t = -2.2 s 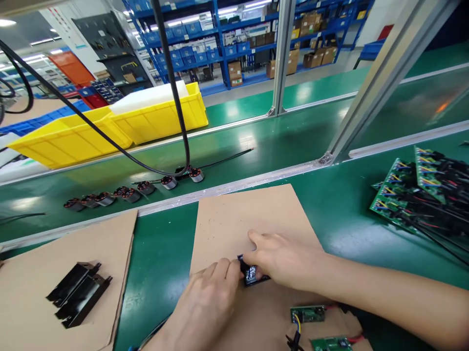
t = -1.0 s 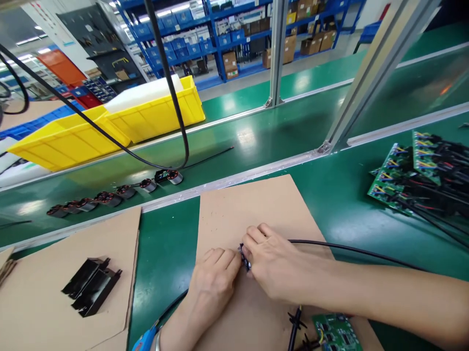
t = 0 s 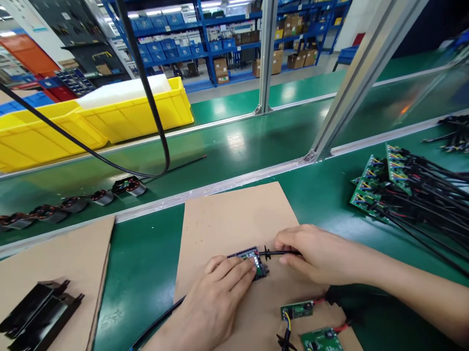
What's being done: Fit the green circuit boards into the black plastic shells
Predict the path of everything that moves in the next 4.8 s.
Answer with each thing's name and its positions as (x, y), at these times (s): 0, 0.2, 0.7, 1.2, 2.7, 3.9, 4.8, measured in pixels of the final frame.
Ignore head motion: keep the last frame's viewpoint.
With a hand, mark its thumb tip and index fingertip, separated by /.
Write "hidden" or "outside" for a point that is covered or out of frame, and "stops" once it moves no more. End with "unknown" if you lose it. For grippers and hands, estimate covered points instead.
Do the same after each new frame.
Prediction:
black plastic shell: (249, 265) (243, 269) (237, 273) (231, 277) (247, 275) (229, 258) (141, 186)
green circuit board with cables: (251, 262) (243, 265) (238, 270) (231, 275) (248, 274) (229, 258) (141, 184)
black plastic shell: (31, 307) (31, 307) (31, 307) (31, 307) (31, 307) (31, 307) (23, 322)
left hand: (234, 294)/(260, 272) (228, 292)/(256, 275) (229, 305)/(255, 283) (229, 305)/(252, 276) (238, 306)/(258, 275) (221, 266)/(221, 234) (51, 337)/(40, 308)
right hand: (285, 257)/(282, 256) (280, 255)/(278, 263) (265, 270)/(273, 288) (270, 269)/(269, 271) (272, 268)/(273, 276) (257, 230)/(251, 231) unknown

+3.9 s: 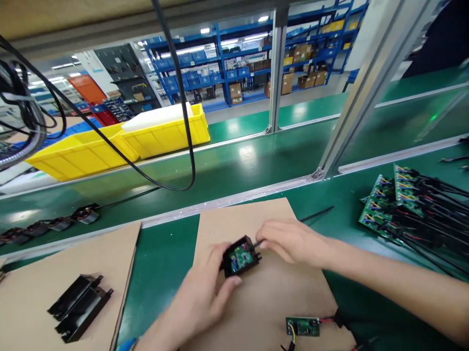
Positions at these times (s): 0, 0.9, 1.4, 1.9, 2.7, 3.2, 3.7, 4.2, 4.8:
black plastic shell: (240, 257) (178, 199) stops
green circuit board with cables: (240, 257) (178, 198) stops
black plastic shell: (84, 315) (87, 319) (275, 295) (291, 303) (274, 296) (272, 302) (276, 300) stops
black plastic shell: (73, 296) (72, 305) (261, 262) (263, 259) stops
green circuit board with cables: (303, 327) (303, 327) (305, 347) (276, 292) (272, 292) (271, 304) stops
left hand: (231, 273)/(232, 243) (89, 322)/(83, 296) (273, 308)/(276, 270) (279, 286)/(275, 292) (260, 319)/(263, 280) (261, 321)/(265, 281) (249, 303)/(255, 315) (254, 293)/(253, 328) (249, 311)/(257, 305)

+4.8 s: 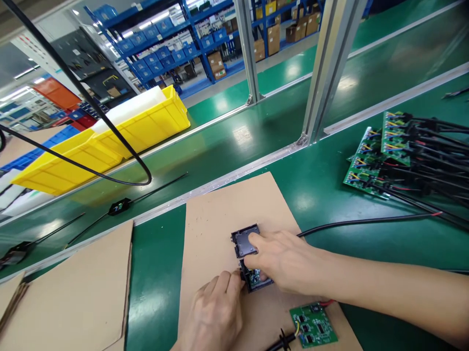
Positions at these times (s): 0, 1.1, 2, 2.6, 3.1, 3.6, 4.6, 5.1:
green circuit board with cables: (256, 276) (260, 277) (256, 277) (257, 276) (252, 277) (259, 270) (261, 271) (263, 268)
left hand: (232, 285)/(241, 278) (233, 289)/(248, 270) (229, 287)/(247, 270) (232, 279)/(239, 271) (228, 280)/(242, 280) (244, 307)/(258, 293) (253, 293)/(266, 285) (251, 292)/(268, 268)
right hand: (264, 263)/(256, 269) (263, 274)/(258, 274) (253, 276)/(262, 273) (255, 274)/(256, 271) (257, 316)/(261, 311) (281, 294)/(267, 265) (293, 256)/(283, 264) (282, 269)/(280, 276)

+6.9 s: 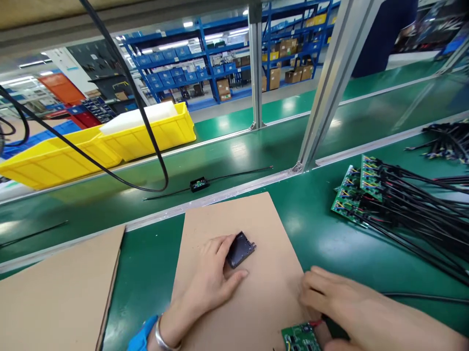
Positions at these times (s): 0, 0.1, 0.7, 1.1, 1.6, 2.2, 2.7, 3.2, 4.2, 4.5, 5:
black plastic shell: (239, 251) (247, 265) (249, 301) (249, 309) (256, 307) (259, 311) (260, 309) (257, 309) (253, 305) (252, 306) (252, 308)
green circuit board with cables: (301, 339) (303, 346) (265, 320) (246, 308) (254, 304) (257, 308) (260, 308) (257, 312) (252, 306) stops
left hand: (243, 272)/(236, 238) (244, 284)/(244, 251) (250, 320)/(254, 324) (242, 338)/(242, 280) (245, 333)/(247, 290) (243, 325)/(248, 290) (246, 328)/(249, 295) (247, 327)/(247, 289) (231, 312)/(239, 311) (226, 318)/(240, 305) (227, 316)/(240, 307)
right hand: (333, 341)/(320, 332) (330, 337)/(319, 343) (267, 329)/(251, 313) (261, 314)/(254, 313) (262, 310)/(264, 310) (262, 302)/(258, 308) (260, 304)/(254, 309) (261, 294)/(258, 300) (252, 305)/(259, 303) (252, 302)/(255, 302) (242, 320)/(243, 289)

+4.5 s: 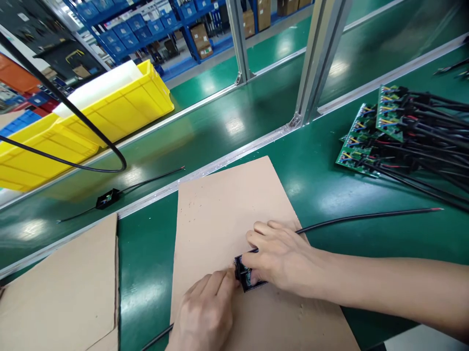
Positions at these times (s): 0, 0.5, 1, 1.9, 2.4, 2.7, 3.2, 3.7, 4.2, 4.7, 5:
black plastic shell: (251, 270) (251, 273) (251, 270) (256, 265) (254, 264) (255, 263) (256, 261) (250, 272) (250, 267) (249, 268) (248, 271)
green circuit board with cables: (251, 272) (250, 274) (251, 270) (256, 263) (255, 262) (255, 259) (256, 256) (250, 272) (249, 266) (248, 267) (247, 272)
left hand: (225, 285)/(239, 272) (226, 283)/(239, 273) (229, 295)/(242, 274) (249, 292)/(261, 275) (248, 287)/(261, 272) (247, 287)/(263, 260) (256, 295)/(267, 265) (222, 287)/(233, 266) (237, 301)/(249, 277) (233, 299)/(250, 272) (222, 285)/(226, 265)
right hand: (251, 268)/(254, 267) (242, 284)/(240, 257) (250, 294)/(246, 257) (284, 248)/(269, 233) (277, 259)/(285, 273) (276, 253)/(286, 271) (283, 256)/(282, 266) (288, 256)/(276, 259) (269, 282)/(274, 279) (255, 273)/(254, 265) (255, 280)/(249, 270)

